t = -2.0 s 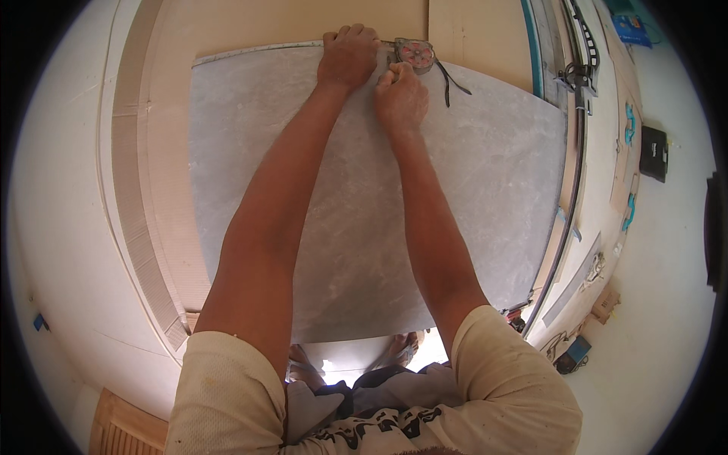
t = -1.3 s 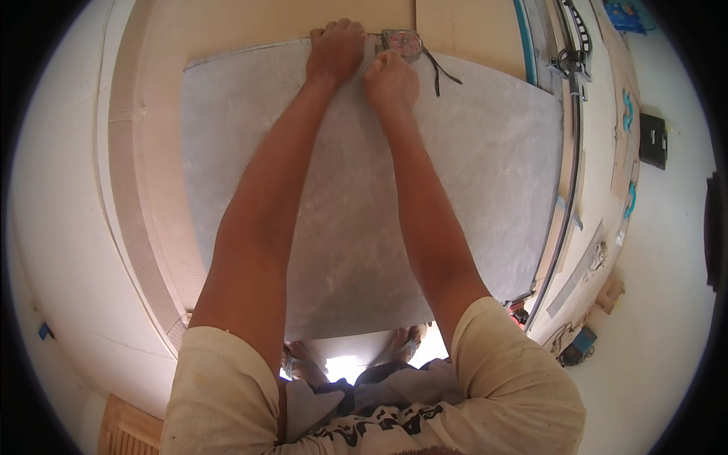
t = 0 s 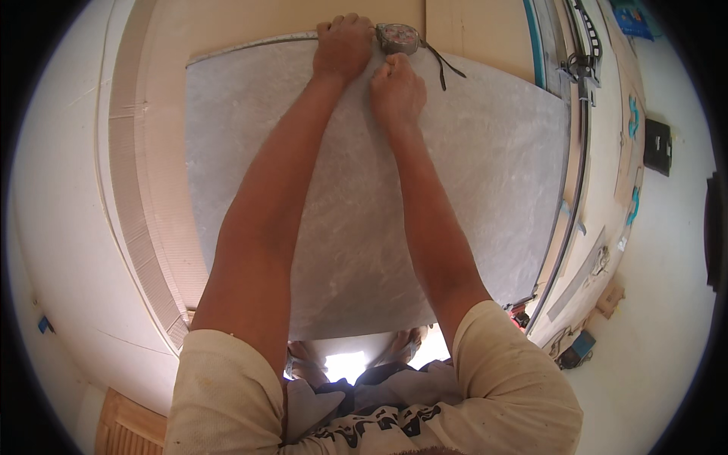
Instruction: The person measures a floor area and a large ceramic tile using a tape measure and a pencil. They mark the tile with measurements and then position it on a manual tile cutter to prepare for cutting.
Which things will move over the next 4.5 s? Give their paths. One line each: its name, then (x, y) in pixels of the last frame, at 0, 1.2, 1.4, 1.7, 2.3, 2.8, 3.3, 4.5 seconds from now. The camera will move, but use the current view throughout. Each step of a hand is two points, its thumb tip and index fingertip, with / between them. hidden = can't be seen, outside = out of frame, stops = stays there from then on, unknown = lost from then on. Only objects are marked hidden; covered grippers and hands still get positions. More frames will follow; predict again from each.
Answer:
tape measure with black strap: (398, 39) (383, 19) (386, 22) (383, 24) (384, 22) (379, 18) (384, 5) (384, 5)
pencil: (386, 60) (386, 59) (387, 55) (386, 59) (385, 58) (400, 135) (401, 124) (487, 297)
large gray ceramic tile: (364, 175) (364, 175) (364, 175) (364, 175) (364, 175) (364, 175) (364, 175) (395, 174)
left hand: (370, 31)/(365, 30) (352, 14)/(347, 17) (353, 13)/(349, 17) (352, 15)/(347, 19) (351, 13)/(346, 15) (351, 10)/(344, 13) (324, 18)/(319, 6) (192, 187)/(187, 185)
right hand: (386, 66)/(388, 60) (385, 67)/(388, 64) (386, 64)/(389, 61) (385, 67)/(390, 62) (385, 63)/(388, 58) (399, 143)/(406, 133) (397, 135)/(404, 125) (487, 299)/(482, 296)

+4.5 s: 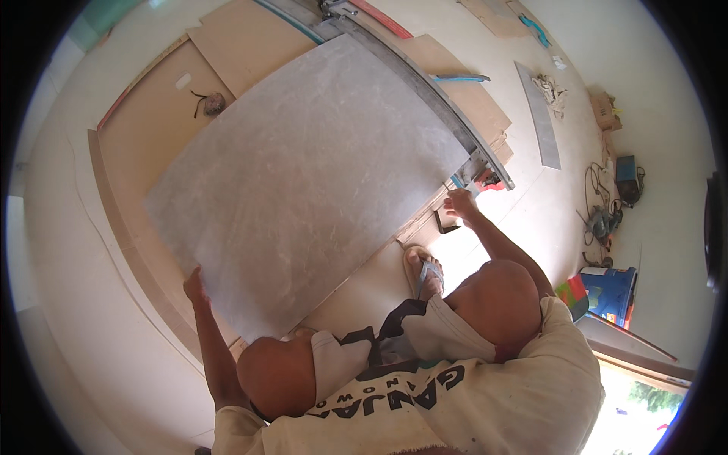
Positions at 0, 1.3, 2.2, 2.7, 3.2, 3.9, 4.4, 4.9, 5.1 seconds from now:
pencil: (447, 191) (457, 164) (460, 165) (465, 169) (455, 150) (604, 309) (646, 240) (665, 184) (650, 120)
large gray ceramic tile: (309, 176) (323, 166) (337, 152) (348, 141) (363, 129) (368, 111) stops
left hand: (198, 266)/(197, 271) (228, 240)/(225, 247) (255, 213)/(238, 225) (268, 192)/(253, 205) (268, 188)/(263, 198) (393, 425)/(376, 441) (490, 402)/(466, 410) (639, 266)/(619, 276) (633, 227)/(617, 240)
right hand: (446, 192)/(444, 195) (460, 167)/(455, 169) (466, 171)/(462, 174) (470, 169)/(465, 173) (464, 156)/(459, 161) (604, 322)/(602, 326) (637, 314)/(636, 309) (667, 188)/(665, 190) (654, 126)/(650, 125)

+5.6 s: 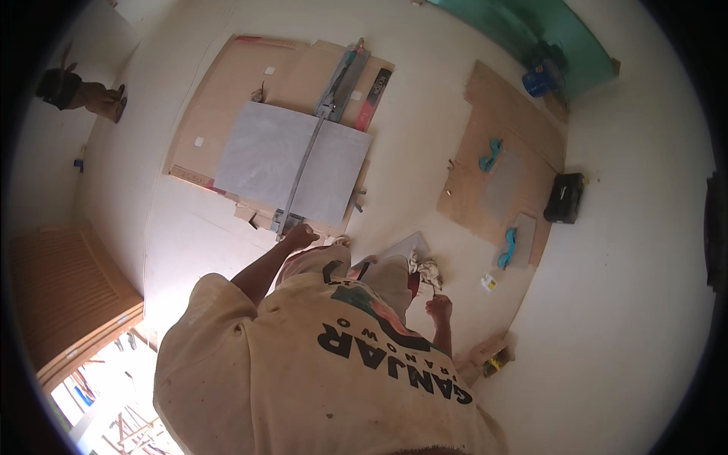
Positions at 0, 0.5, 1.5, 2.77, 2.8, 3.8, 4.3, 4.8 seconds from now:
pencil: (433, 292) (494, 194) hidden hidden hidden hidden hidden hidden
large gray ceramic tile: (292, 162) (292, 162) (292, 162) (302, 167) (303, 166) (322, 165) (328, 169) (329, 172)
left hand: (317, 237)/(309, 236) (357, 223)/(354, 225) (394, 171)/(398, 176) (352, 204)/(358, 201) (351, 204)/(358, 200) (374, 202)/(379, 196) (383, 206)/(387, 201) (385, 210)/(389, 205)
right hand: (433, 298)/(432, 295) (492, 203)/(495, 205) (353, 56)/(358, 57) (260, 106)/(259, 107) (260, 105)/(259, 106) (280, 103)/(277, 107) (286, 108)/(284, 114) (288, 111)/(286, 117)

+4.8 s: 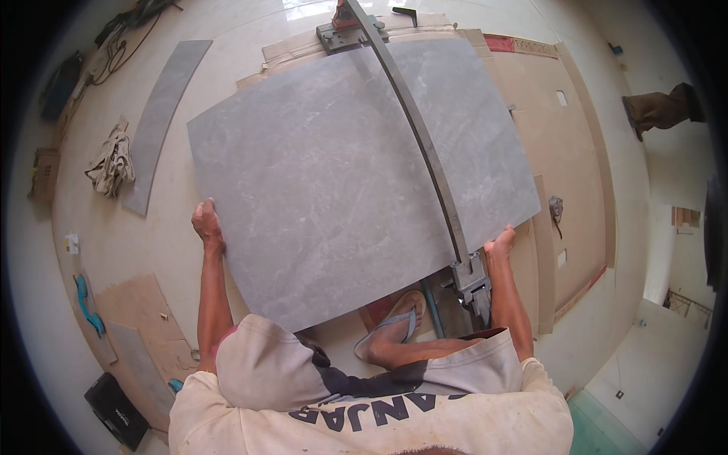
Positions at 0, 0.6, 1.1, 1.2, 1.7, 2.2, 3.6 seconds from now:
large gray ceramic tile: (359, 174) (360, 172) (360, 171) (360, 171) (364, 170) (365, 180) (364, 194)
left hand: (210, 199)/(211, 213) (213, 193)/(209, 211) (213, 191)/(209, 209) (214, 190)/(209, 208) (213, 188)/(215, 199) (215, 188)/(216, 191) (211, 204)/(216, 205)

